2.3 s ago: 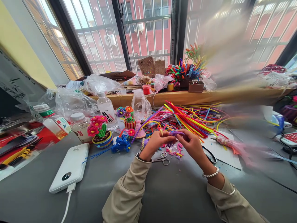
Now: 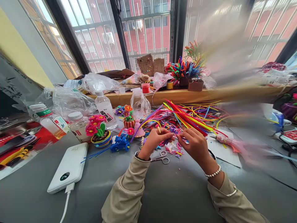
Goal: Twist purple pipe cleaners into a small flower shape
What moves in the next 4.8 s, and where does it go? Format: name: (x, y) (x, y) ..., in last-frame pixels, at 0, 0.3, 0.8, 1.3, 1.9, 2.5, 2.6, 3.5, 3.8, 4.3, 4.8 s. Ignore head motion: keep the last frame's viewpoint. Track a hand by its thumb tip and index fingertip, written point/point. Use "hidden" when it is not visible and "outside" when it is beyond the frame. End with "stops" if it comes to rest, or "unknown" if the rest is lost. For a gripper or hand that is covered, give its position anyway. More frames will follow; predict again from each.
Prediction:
right hand: (178, 136)/(181, 140) (178, 135)/(176, 131) (177, 135)/(174, 132) (177, 137)/(171, 130) (180, 135)/(174, 128) (176, 137)/(171, 131) (177, 137)/(172, 131) (178, 135)/(175, 130) (177, 136)/(173, 131) stops

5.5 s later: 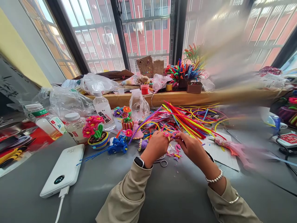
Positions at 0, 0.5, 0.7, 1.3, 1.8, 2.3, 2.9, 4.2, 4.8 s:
left hand: (170, 140)/(171, 139) (172, 137)/(172, 139) (173, 137)/(172, 141) (173, 136)/(172, 143) (174, 136)/(172, 142) (173, 135)/(171, 141) stops

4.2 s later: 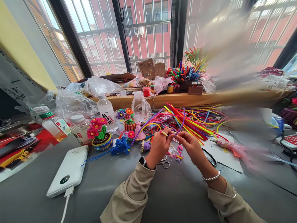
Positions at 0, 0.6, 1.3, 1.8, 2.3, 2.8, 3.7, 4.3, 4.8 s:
purple pipe cleaner bundle: (174, 135) (177, 136) (177, 139) (176, 137) (178, 135) (177, 143) (174, 139) (175, 138) (177, 141)
left hand: (173, 135)/(173, 136) (175, 135)/(173, 142) (175, 138)/(173, 147) (176, 136)/(176, 145) (178, 139)/(177, 147) (176, 144)/(174, 151) (178, 139)/(177, 147) (180, 142)/(178, 145) (179, 146)/(178, 152)
right hand: (176, 137)/(176, 138) (177, 139)/(177, 139) (177, 141)/(176, 139) (180, 137)/(176, 137) (179, 136)/(177, 137) (179, 141)/(175, 142) (179, 137)/(177, 138) (180, 135)/(179, 137) (180, 138)/(181, 141)

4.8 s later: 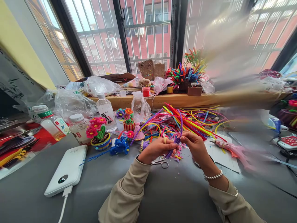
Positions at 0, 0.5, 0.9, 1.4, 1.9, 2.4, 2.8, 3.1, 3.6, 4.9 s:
left hand: (178, 146)/(177, 153) (179, 143)/(177, 149) (179, 145)/(178, 149) (177, 145)/(177, 147) (178, 143)/(176, 144) (177, 141)/(175, 143) (176, 139)/(174, 142) (176, 140)/(174, 142) (176, 141)/(174, 142) (176, 144)/(176, 142)
right hand: (180, 138)/(181, 142) (179, 137)/(178, 139) (181, 135)/(179, 136) (177, 137)/(177, 141) (176, 138)/(177, 141) (177, 138)/(176, 142) (178, 138)/(177, 140) (178, 139)/(177, 141) (177, 139)/(176, 139) (176, 140)/(174, 137)

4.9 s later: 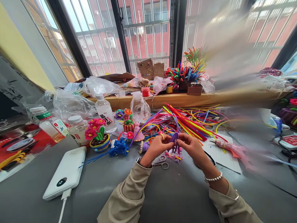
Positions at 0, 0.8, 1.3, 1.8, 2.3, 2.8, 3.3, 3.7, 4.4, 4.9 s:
left hand: (176, 144)/(175, 143) (177, 144)/(173, 142) (176, 145)/(174, 144) (175, 145)/(175, 145) (176, 142)/(175, 143) (179, 144)/(179, 149) (183, 149)/(181, 157) (178, 141)/(173, 150) (175, 139)/(173, 146) (175, 140)/(172, 148)
right hand: (176, 140)/(173, 137) (176, 139)/(176, 140) (176, 142)/(175, 142) (176, 142)/(175, 141) (177, 139)/(177, 138) (178, 138)/(178, 138) (176, 139)/(179, 144) (181, 135)/(179, 136) (184, 133)/(182, 132) (185, 132)/(184, 131)

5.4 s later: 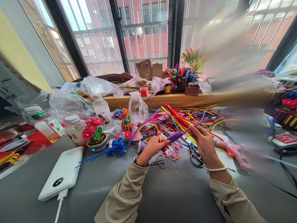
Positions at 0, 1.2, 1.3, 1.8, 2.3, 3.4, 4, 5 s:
purple pipe cleaner bundle: (175, 137) (174, 138) (174, 138) (167, 131) (165, 127) (160, 122) (160, 122) (168, 125)
large black-handled scissors: (195, 155) (195, 155) (195, 155) (195, 155) (193, 152) hidden (190, 159) (173, 152)
left hand: (173, 141)/(169, 148) (170, 142)/(168, 148) (169, 142)/(168, 147) (164, 135)/(163, 141) (162, 131)/(162, 138) (158, 127)/(159, 130) (158, 127)/(159, 130) (163, 131)/(164, 133)
right hand: (191, 127)/(193, 127) (202, 124)/(204, 124) (203, 124)/(205, 124) (211, 130)/(211, 131) (197, 156)/(197, 154) unknown

